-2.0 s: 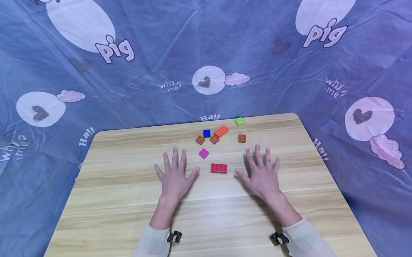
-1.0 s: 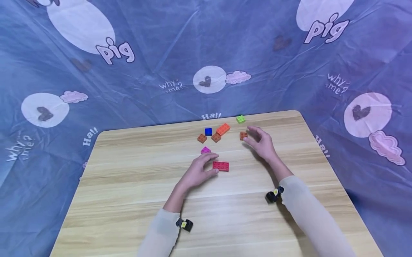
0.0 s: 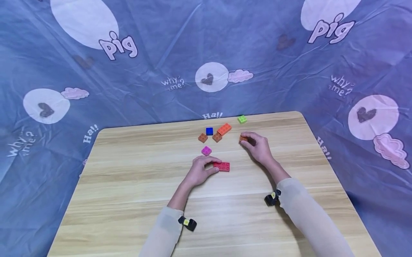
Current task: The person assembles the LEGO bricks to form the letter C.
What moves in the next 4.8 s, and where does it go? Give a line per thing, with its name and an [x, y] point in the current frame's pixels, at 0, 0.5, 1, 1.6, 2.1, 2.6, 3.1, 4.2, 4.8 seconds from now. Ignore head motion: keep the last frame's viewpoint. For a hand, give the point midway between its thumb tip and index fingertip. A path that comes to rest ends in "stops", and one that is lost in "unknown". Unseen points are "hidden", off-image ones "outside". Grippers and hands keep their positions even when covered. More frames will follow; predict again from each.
brown square LEGO brick: [243, 138] [238, 145] [230, 161] [229, 164] stops
left hand: [224, 166] [224, 166] [224, 166] [224, 167] [223, 167] [223, 167] [223, 168] [212, 153] [214, 155]
right hand: [246, 138] [241, 148] [234, 166] [232, 169] [231, 169] [230, 170] [230, 168] stops

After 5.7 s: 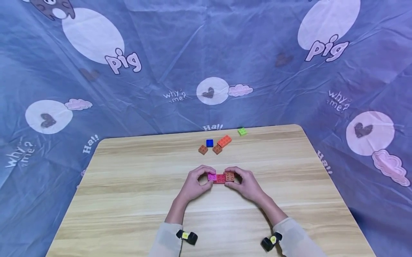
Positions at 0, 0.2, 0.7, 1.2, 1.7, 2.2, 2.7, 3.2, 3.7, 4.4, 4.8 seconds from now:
brown square LEGO brick: [203, 150] [203, 150] [203, 150] [203, 150] [203, 150] [203, 150] [203, 150] [203, 150] [203, 149] [203, 153] [210, 166]
left hand: [218, 179] [218, 179] [220, 176] [221, 177] [221, 178] [221, 178] [219, 175] [202, 148] [208, 150] [207, 152] [215, 166]

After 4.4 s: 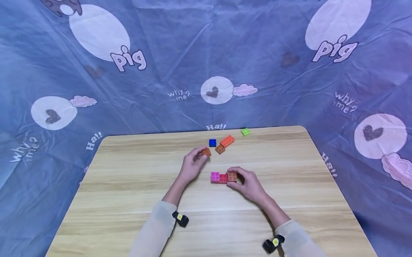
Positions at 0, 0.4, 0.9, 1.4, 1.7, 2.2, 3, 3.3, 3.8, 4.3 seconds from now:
brown square LEGO brick: [206, 153] [213, 165] [214, 173] stops
left hand: [210, 152] [218, 166] [219, 176] [220, 176] [222, 173] [223, 176] [224, 176] [224, 177] [225, 177] [220, 167]

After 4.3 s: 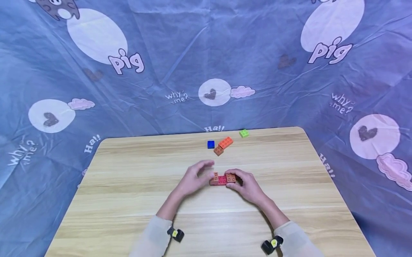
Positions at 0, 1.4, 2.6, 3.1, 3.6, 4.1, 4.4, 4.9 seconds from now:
blue square LEGO brick: [210, 144] [209, 144] [212, 175] stops
left hand: [217, 168] [213, 144] [218, 176] [218, 176] [218, 176] [219, 176] [220, 174] [222, 175]

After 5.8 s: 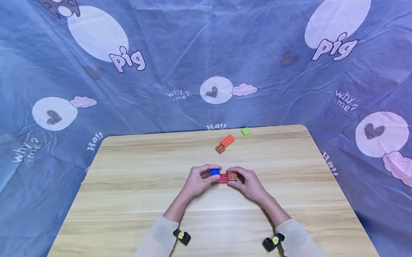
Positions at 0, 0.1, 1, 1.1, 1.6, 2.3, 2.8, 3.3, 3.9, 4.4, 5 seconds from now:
brown square LEGO brick: [220, 148] [220, 148] [220, 148] [220, 148] [220, 148] [220, 148] [220, 148] [220, 147] [212, 152] [209, 157] [216, 167]
left hand: [224, 174] [225, 174] [225, 174] [225, 174] [225, 173] [218, 161] [221, 145] [225, 147] [216, 153] [215, 158] [221, 167]

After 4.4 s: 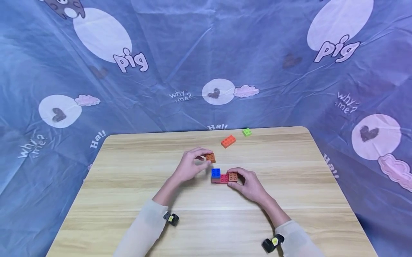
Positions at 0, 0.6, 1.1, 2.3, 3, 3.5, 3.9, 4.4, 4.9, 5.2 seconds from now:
brown square LEGO brick: [210, 158] [216, 167] [216, 170] stops
left hand: [216, 159] [222, 168] [222, 171] [225, 170] stops

